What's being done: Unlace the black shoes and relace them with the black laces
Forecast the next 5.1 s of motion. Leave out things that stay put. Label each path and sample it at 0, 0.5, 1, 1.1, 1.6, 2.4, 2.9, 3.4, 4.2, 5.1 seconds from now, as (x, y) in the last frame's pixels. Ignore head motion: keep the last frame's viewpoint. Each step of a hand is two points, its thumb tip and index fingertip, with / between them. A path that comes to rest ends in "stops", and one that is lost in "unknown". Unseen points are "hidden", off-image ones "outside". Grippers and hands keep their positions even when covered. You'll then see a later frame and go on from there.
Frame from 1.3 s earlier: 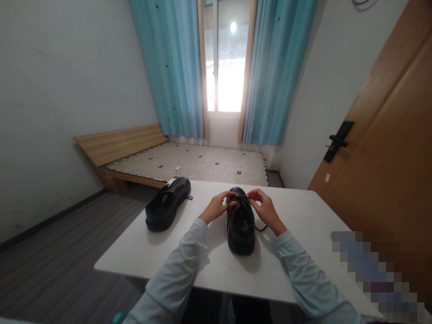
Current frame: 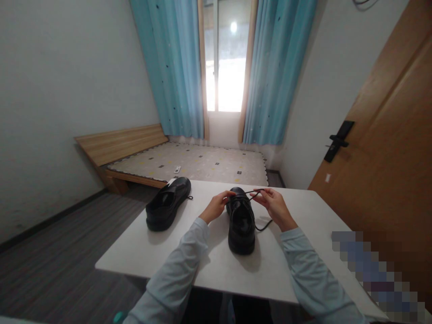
black shoelace: (253, 197) (254, 200) (254, 201) (254, 203) (256, 200) (257, 198) (248, 206) (244, 202) (239, 199) (237, 198)
left hand: (227, 200)/(236, 195) (228, 200)/(236, 195) (227, 200)/(236, 195) (228, 200)/(236, 195) (228, 200)/(236, 195) (230, 199)/(236, 195) (232, 198)/(231, 194) (232, 198)/(232, 198) (233, 195)/(232, 196) (229, 194)/(229, 190)
right hand: (260, 190)/(260, 191) (257, 194)/(258, 197) (253, 201)/(256, 203) (251, 201)/(253, 201) (256, 200)/(258, 201) (263, 195)/(264, 193) (248, 200)/(247, 192) (242, 210)/(243, 193) stops

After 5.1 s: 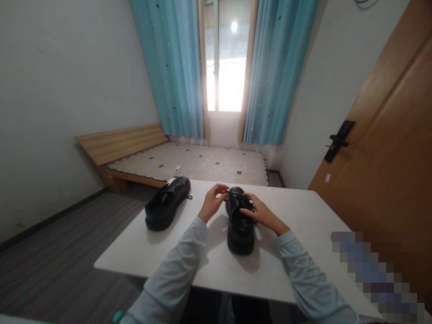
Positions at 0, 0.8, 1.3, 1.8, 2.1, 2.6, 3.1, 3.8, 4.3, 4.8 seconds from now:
black shoelace: (236, 198) (234, 198) (230, 193) (228, 190) (229, 193) (228, 188) (236, 196) (250, 196) (257, 199) (249, 204)
left hand: (228, 194)/(228, 190) (226, 198)/(227, 197) (220, 185)/(219, 187) (223, 188)/(223, 190) (228, 202)/(227, 201) (221, 191)/(220, 192) (235, 199)/(233, 198) (232, 193)/(233, 192) (229, 197)/(231, 195) (230, 196)/(230, 196)
right hand: (241, 210)/(241, 195) (241, 209)/(242, 194) (242, 210)/(242, 194) (241, 210)/(242, 195) (241, 209)/(242, 195) (241, 210)/(242, 194) (239, 208)/(241, 185) (256, 191)/(255, 193) (267, 193)/(268, 192) (244, 203)/(246, 189)

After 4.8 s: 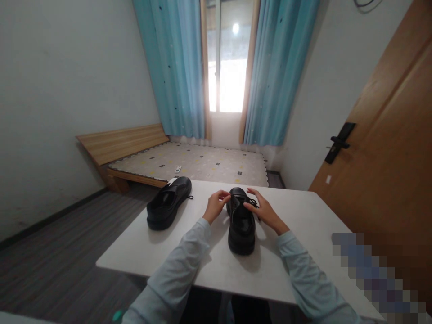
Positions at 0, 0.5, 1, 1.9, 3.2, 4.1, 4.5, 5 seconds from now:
black shoelace: (250, 204) (237, 199) (232, 194) (223, 195) (223, 200) (219, 198) (217, 199) (205, 204)
left hand: (231, 197)/(231, 196) (230, 196)/(229, 197) (225, 189)/(225, 191) (213, 195)/(215, 196) (227, 203)/(224, 203) (219, 183)/(217, 193) (219, 195)/(213, 196) (203, 190)/(200, 190)

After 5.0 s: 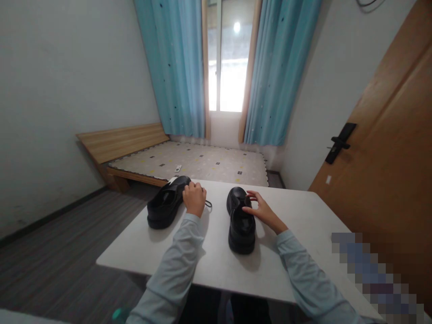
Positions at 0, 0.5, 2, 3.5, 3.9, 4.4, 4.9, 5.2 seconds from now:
black shoelace: (205, 202) (198, 207) (201, 207) stops
left hand: (202, 189)/(200, 189) (214, 197)/(208, 191) (243, 216)/(244, 220) (247, 215)/(247, 217) (251, 204)/(254, 199) (243, 207)/(243, 205) (243, 216)/(245, 216) (236, 220)/(240, 221)

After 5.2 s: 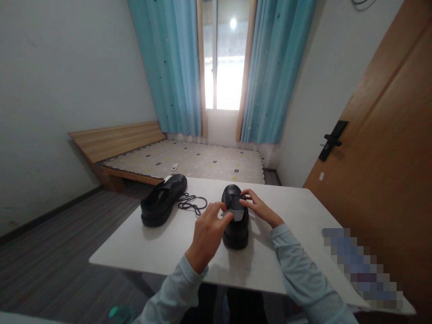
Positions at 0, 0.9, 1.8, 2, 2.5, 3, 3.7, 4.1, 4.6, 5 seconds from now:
black leather shoe: (236, 218) (234, 218) (234, 219) (234, 220) (234, 218) (234, 219) (234, 219) (233, 218) (226, 214) (201, 204)
gray insole: (235, 214) (209, 226) (195, 239) (187, 224) (200, 214) (186, 207) (177, 216) stops
left hand: (226, 216)/(230, 217) (192, 237)/(197, 236) (217, 220)/(221, 211) (209, 201)/(212, 191) (202, 203)/(205, 199) (186, 196)/(190, 196) (243, 242)/(240, 223) (237, 242)/(237, 235) (221, 229)/(223, 223) (197, 221)/(198, 217)
right hand: (240, 201)/(241, 195) (239, 201)/(240, 196) (238, 203)/(239, 197) (238, 203)/(238, 197) (238, 203)/(238, 197) (238, 202)/(238, 196) (238, 203)/(238, 196) (244, 194)/(240, 194) (250, 198)/(245, 197) (249, 198)/(245, 198)

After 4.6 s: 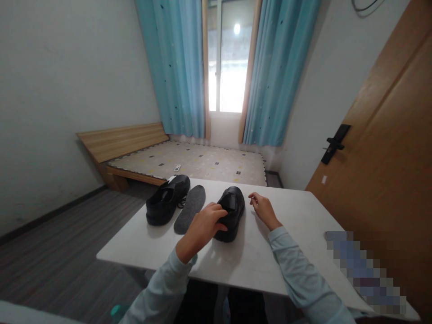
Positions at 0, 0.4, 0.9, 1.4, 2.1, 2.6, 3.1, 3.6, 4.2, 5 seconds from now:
black leather shoe: (229, 213) (205, 203) (194, 203) (196, 203) (196, 203) (196, 203) (195, 203) (199, 195) (230, 203) (239, 214)
left hand: (225, 228)/(227, 222) (201, 220)/(203, 215) (190, 217)/(192, 213) (198, 213)/(197, 206) (240, 216)/(242, 214) (226, 202)/(228, 198) (208, 196)/(209, 188) (208, 194)/(211, 190) (246, 214)/(246, 213) (258, 224)/(256, 218)
right hand: (252, 199)/(248, 198) (252, 199)/(248, 199) (252, 200)/(247, 200) (251, 202)/(247, 201) (246, 205)/(243, 204) (246, 206)/(242, 206) (246, 207)/(242, 206) (245, 206)/(241, 205) (246, 195)/(247, 188) (254, 200)/(253, 205)

